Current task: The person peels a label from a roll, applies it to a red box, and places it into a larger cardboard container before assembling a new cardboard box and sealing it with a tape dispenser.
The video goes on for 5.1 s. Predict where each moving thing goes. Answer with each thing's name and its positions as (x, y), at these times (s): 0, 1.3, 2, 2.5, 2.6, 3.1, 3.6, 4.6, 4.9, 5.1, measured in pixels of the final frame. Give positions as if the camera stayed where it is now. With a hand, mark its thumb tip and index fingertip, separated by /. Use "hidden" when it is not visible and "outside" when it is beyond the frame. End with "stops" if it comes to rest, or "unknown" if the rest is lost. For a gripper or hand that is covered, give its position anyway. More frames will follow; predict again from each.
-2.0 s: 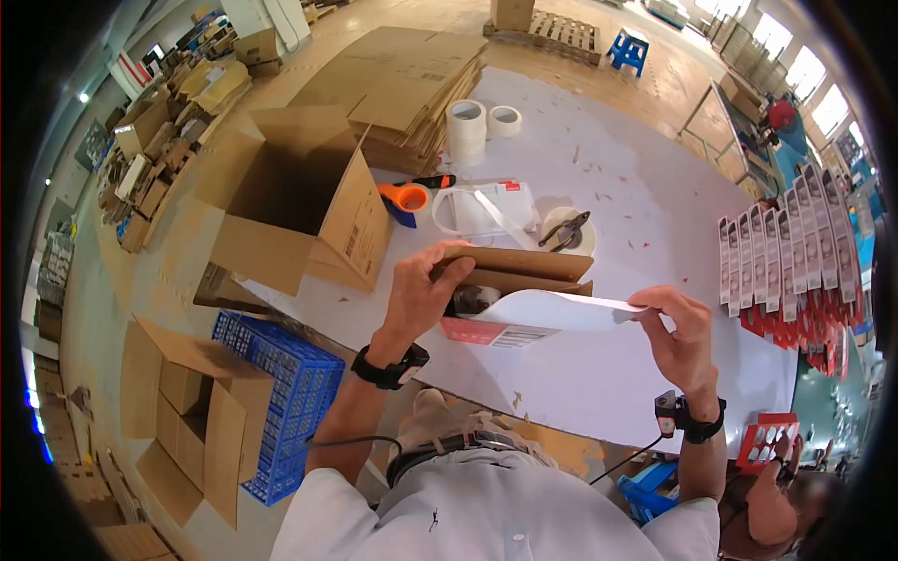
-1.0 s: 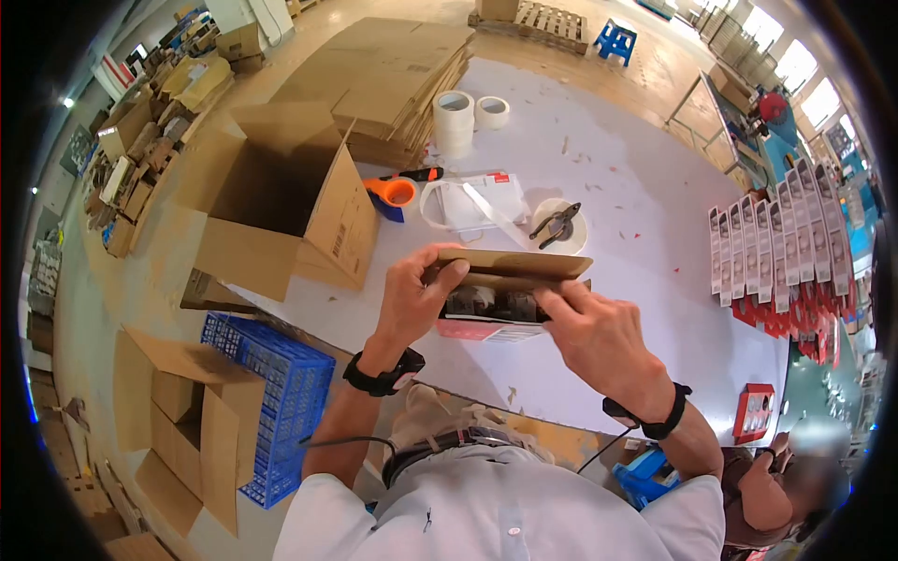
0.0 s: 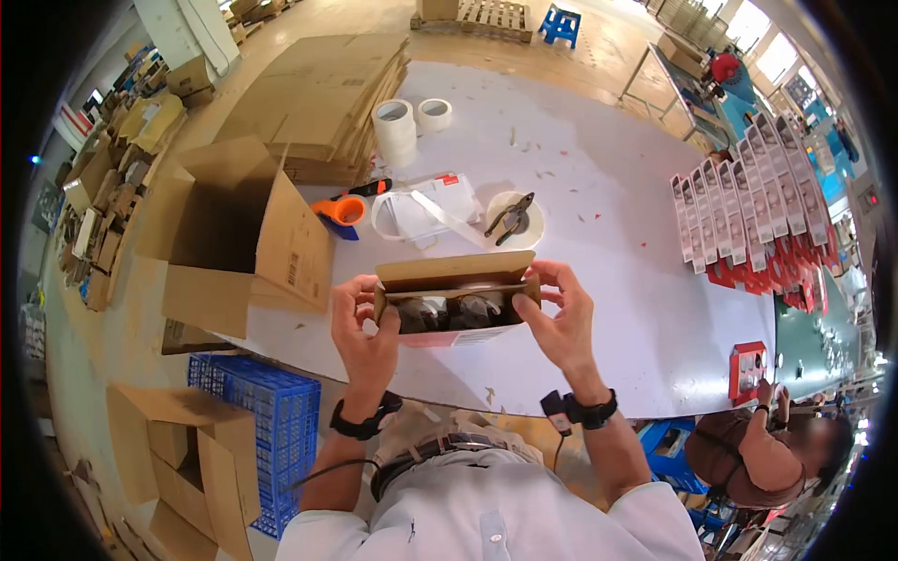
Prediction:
left hand: (390, 308)/(375, 283) (413, 341)/(403, 291) (402, 328)/(384, 277) (403, 340)/(401, 318) (402, 338)/(399, 314) (435, 323)/(421, 276) (441, 322)/(425, 272) (439, 321)/(432, 283) (441, 321)/(429, 278) (444, 320)/(413, 256)
right hand: (520, 297)/(535, 264) (498, 325)/(500, 284) (505, 313)/(512, 261) (504, 350)/(493, 324) (501, 353)/(492, 328) (512, 334)/(521, 287) (482, 332)/(486, 285) (566, 255)/(570, 225) (485, 324)/(493, 279) (477, 320)/(492, 281)

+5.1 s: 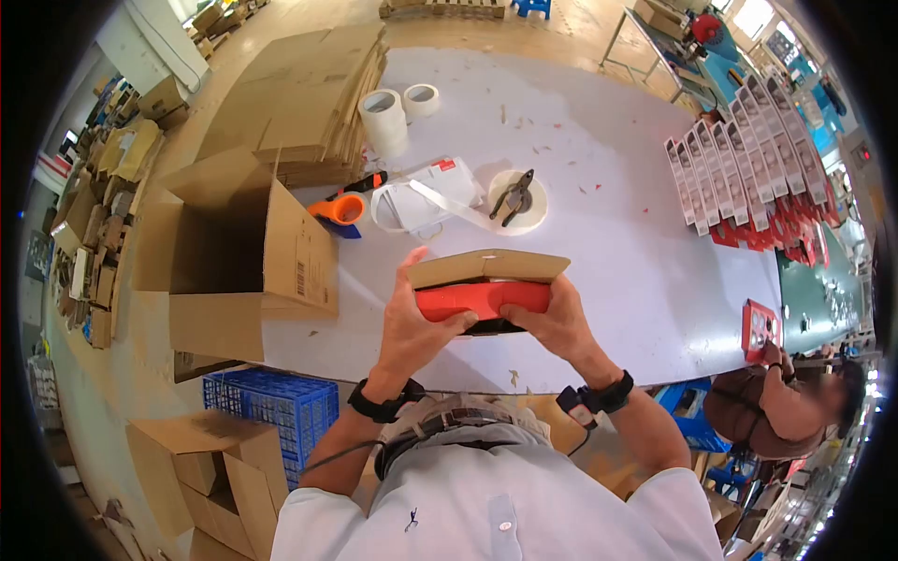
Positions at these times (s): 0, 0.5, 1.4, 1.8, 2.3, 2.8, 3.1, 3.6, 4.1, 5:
red product box: (485, 293) (485, 294) (486, 315) (485, 317) (485, 316) (487, 311) (484, 320) (490, 310) (483, 312) (480, 310)
left hand: (470, 313)/(429, 251) (475, 315)/(427, 246) (450, 320)/(445, 305) (470, 347)/(450, 302) (452, 347)/(446, 295) (442, 331)/(449, 296) (437, 345)/(453, 310) (477, 330)/(482, 278) (466, 338)/(485, 280) (462, 339)/(486, 280)
right hand: (503, 309)/(513, 267) (508, 317)/(515, 268) (520, 328)/(512, 311) (522, 343)/(511, 322) (517, 341)/(516, 304) (523, 333)/(518, 300) (524, 346)/(515, 314) (514, 344)/(508, 316) (491, 342)/(502, 338) (497, 337)/(489, 330)

